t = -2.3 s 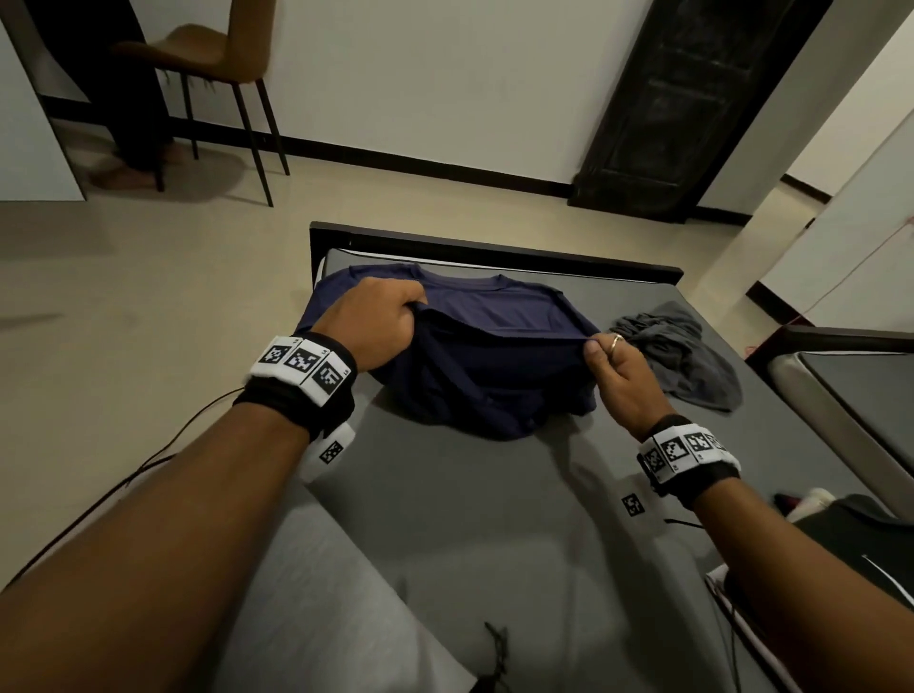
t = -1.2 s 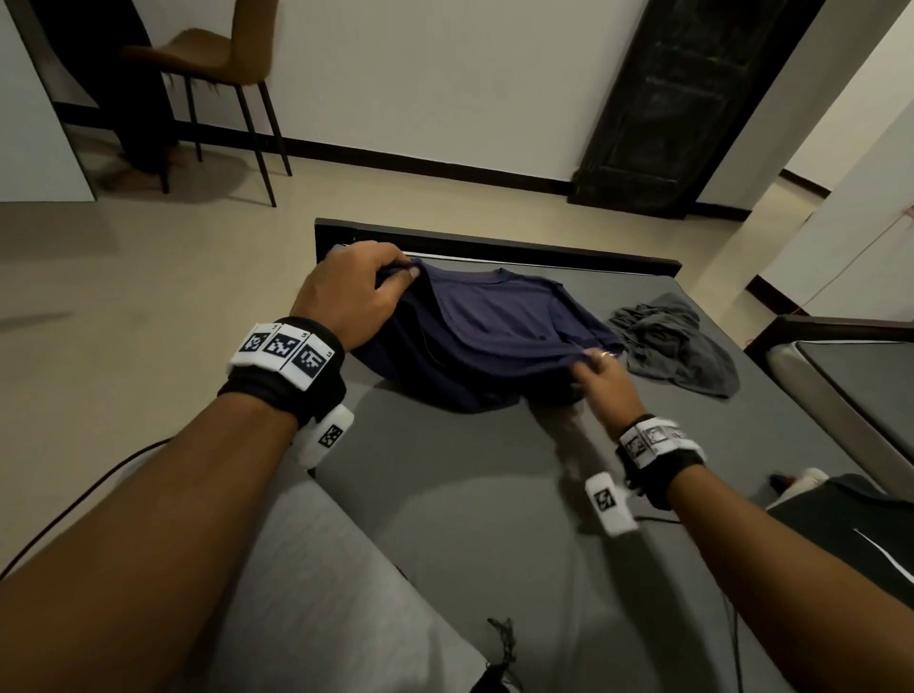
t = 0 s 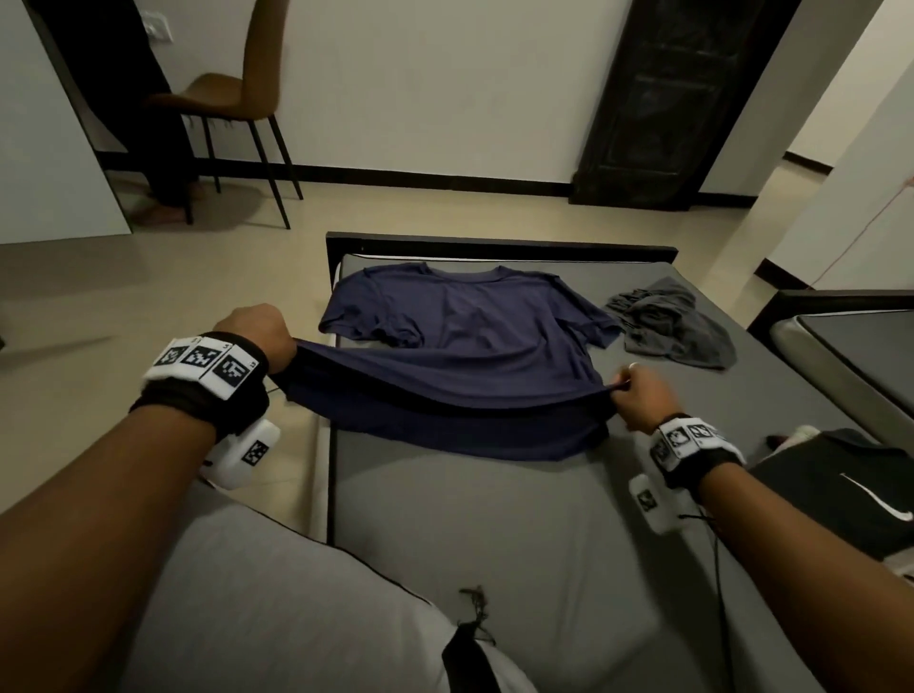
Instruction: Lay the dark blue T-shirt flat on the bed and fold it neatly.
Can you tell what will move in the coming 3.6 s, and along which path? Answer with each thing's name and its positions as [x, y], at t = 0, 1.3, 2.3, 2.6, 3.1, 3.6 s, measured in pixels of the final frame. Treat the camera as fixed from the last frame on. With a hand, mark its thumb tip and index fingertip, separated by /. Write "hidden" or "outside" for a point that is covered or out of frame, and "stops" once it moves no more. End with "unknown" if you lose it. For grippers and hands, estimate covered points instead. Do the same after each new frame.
dark blue T-shirt: [464, 357] [506, 413] [496, 422] [496, 422] [485, 405] [494, 413]
left hand: [272, 348]/[263, 354] [360, 546]/[367, 529] [366, 462]/[370, 468] [368, 349]/[337, 351] [328, 359]/[323, 359] [368, 398]/[336, 396]
right hand: [622, 396]/[616, 392] [785, 482]/[773, 476] [706, 439]/[704, 449] [490, 486]/[488, 427] [487, 542]/[470, 433] [478, 537]/[468, 436]

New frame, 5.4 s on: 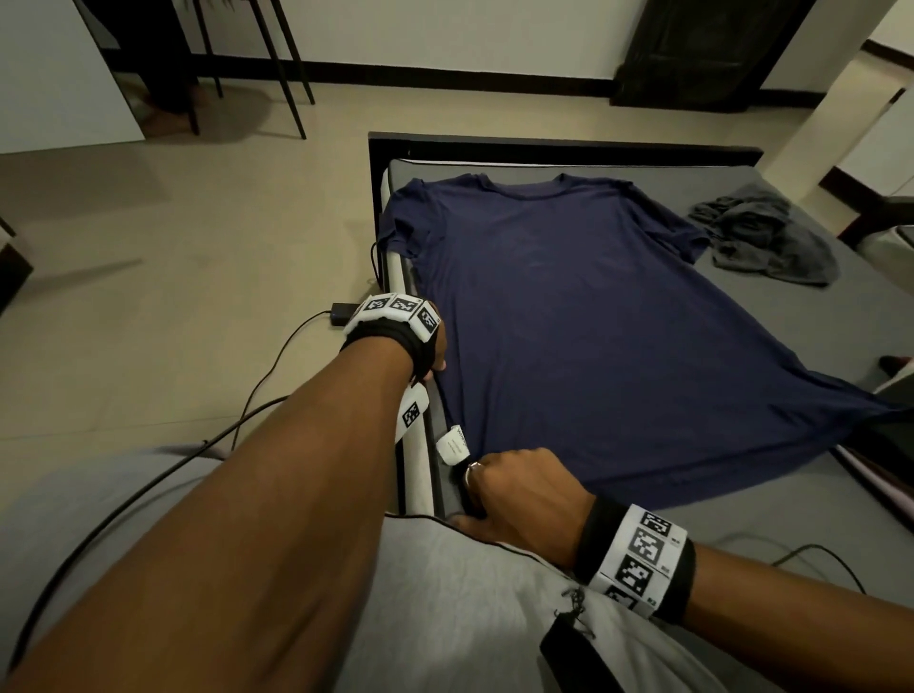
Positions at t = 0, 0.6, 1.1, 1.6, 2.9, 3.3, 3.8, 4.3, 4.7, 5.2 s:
right hand: [447, 519]/[492, 501] [448, 512]/[451, 521] [520, 485]/[510, 461] [544, 519]/[513, 489] [531, 524]/[517, 517] [529, 582]/[446, 530] [664, 481]/[638, 469] [693, 499]/[674, 483] [698, 477]/[680, 478] [706, 486]/[688, 477]

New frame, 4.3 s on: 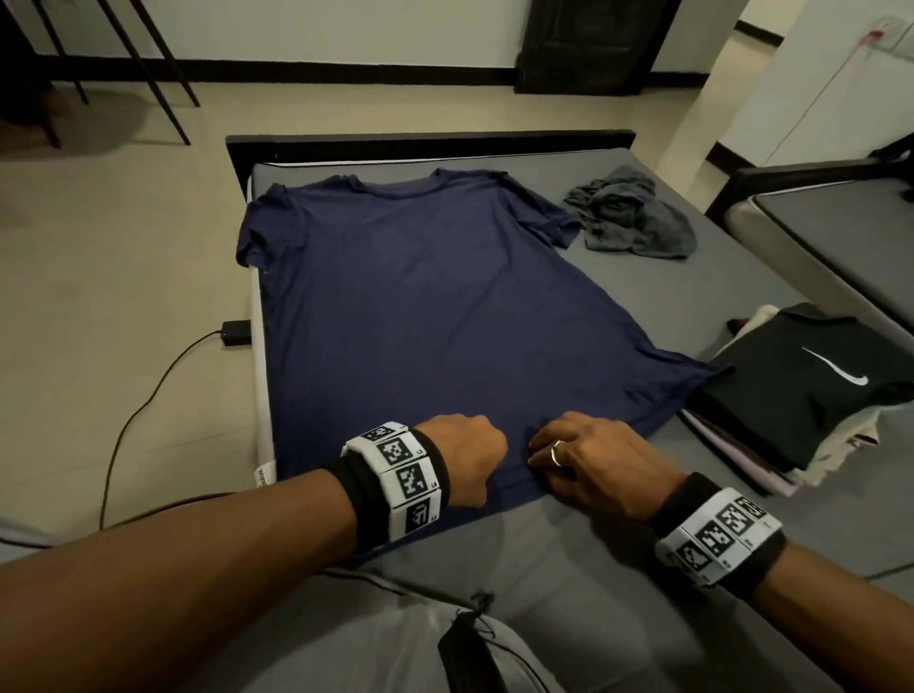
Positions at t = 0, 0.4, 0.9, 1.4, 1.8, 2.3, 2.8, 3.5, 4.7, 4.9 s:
dark blue T-shirt: [436, 336] [438, 337] [438, 338] [440, 344] [442, 346] [443, 345] [444, 345] [450, 349] stops
left hand: [481, 486]/[471, 473] [476, 475]/[470, 470] [482, 488]/[468, 476] [474, 518]/[466, 515] [500, 460]/[492, 450] [474, 508]/[514, 406] [497, 549]/[554, 471] [406, 432]/[373, 331] [413, 379]/[393, 320] [416, 370]/[401, 307]
right hand: [550, 485]/[533, 472] [546, 464]/[541, 465] [562, 470]/[544, 463] [577, 494]/[554, 491] [647, 381]/[642, 363] [692, 374]/[679, 373] [670, 369]/[667, 355] [531, 375]/[560, 328] [483, 354]/[483, 299] [472, 345]/[472, 279]

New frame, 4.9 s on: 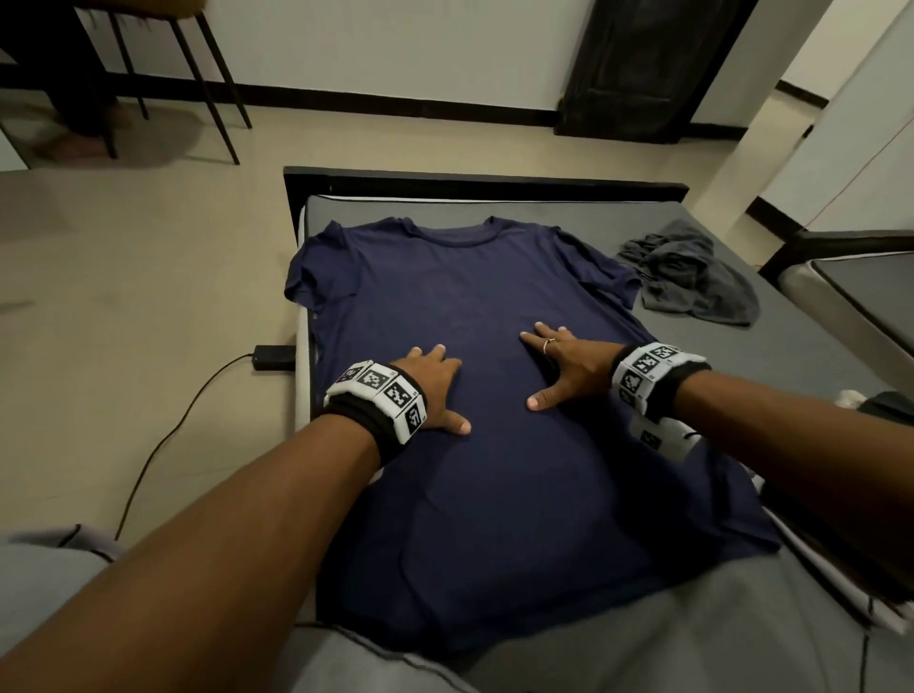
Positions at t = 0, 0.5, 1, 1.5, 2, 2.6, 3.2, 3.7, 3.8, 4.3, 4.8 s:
dark blue T-shirt: [488, 403] [488, 403] [488, 403] [488, 403] [489, 389] [483, 392] [487, 395] [493, 397] [492, 397] [494, 400] [505, 393]
left hand: [468, 432]/[452, 358] [447, 354]/[377, 294] [371, 300]/[354, 246] [367, 304]/[319, 264] [311, 272]/[296, 311] [241, 252]/[245, 282] [290, 302]/[292, 307] [281, 298]/[292, 312] [294, 282]/[300, 311] [303, 286]/[308, 270] [342, 249]/[334, 249]
right hand: [527, 407]/[525, 333] [528, 299]/[560, 267] [516, 280]/[503, 251] [482, 260]/[515, 239] [400, 336]/[395, 268] [398, 343]/[386, 267] [399, 342]/[388, 267] [401, 342]/[388, 266] [402, 341]/[389, 265] [262, 222]/[317, 254] [374, 226]/[392, 232]

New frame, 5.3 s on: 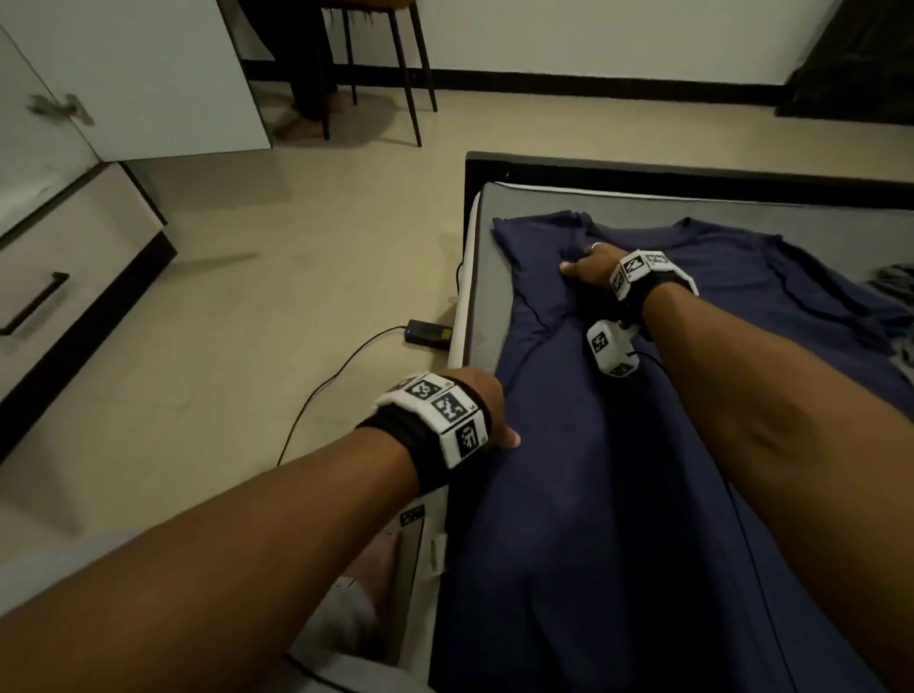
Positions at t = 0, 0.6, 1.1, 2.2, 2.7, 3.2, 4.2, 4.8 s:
dark blue T-shirt: [650, 429] [698, 446] [689, 450] [698, 450] [698, 444] [724, 456] [700, 430] [691, 432]
left hand: [528, 438]/[485, 414] [559, 488]/[545, 461] [551, 568]/[536, 502] [626, 588]/[619, 587] unknown
right hand: [556, 269]/[580, 259] [597, 246]/[606, 252] [592, 289]/[617, 286] [621, 247]/[619, 241] [620, 242]/[626, 244] [616, 273]/[630, 284] [864, 304]/[873, 314] [834, 312]/[862, 312]

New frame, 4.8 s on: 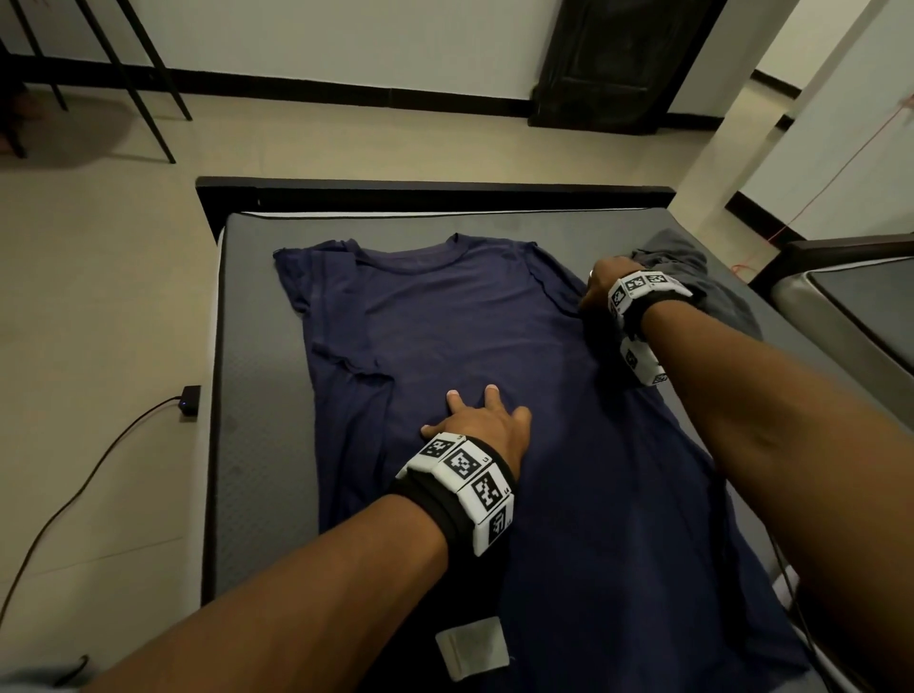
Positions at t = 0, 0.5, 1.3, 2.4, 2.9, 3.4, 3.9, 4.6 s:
dark blue T-shirt: [507, 436] [511, 438] [507, 449] [508, 458] [505, 460] [467, 457] [474, 459] [464, 456]
left hand: [483, 488]/[510, 425] [478, 487]/[509, 425] [507, 447]/[502, 411] unknown
right hand: [582, 309]/[600, 305] [601, 293]/[606, 295] [568, 328]/[572, 321] [750, 548]/[730, 542] [733, 563]/[706, 575] [638, 600]/[633, 603] [693, 567]/[666, 576] [596, 603]/[633, 552]

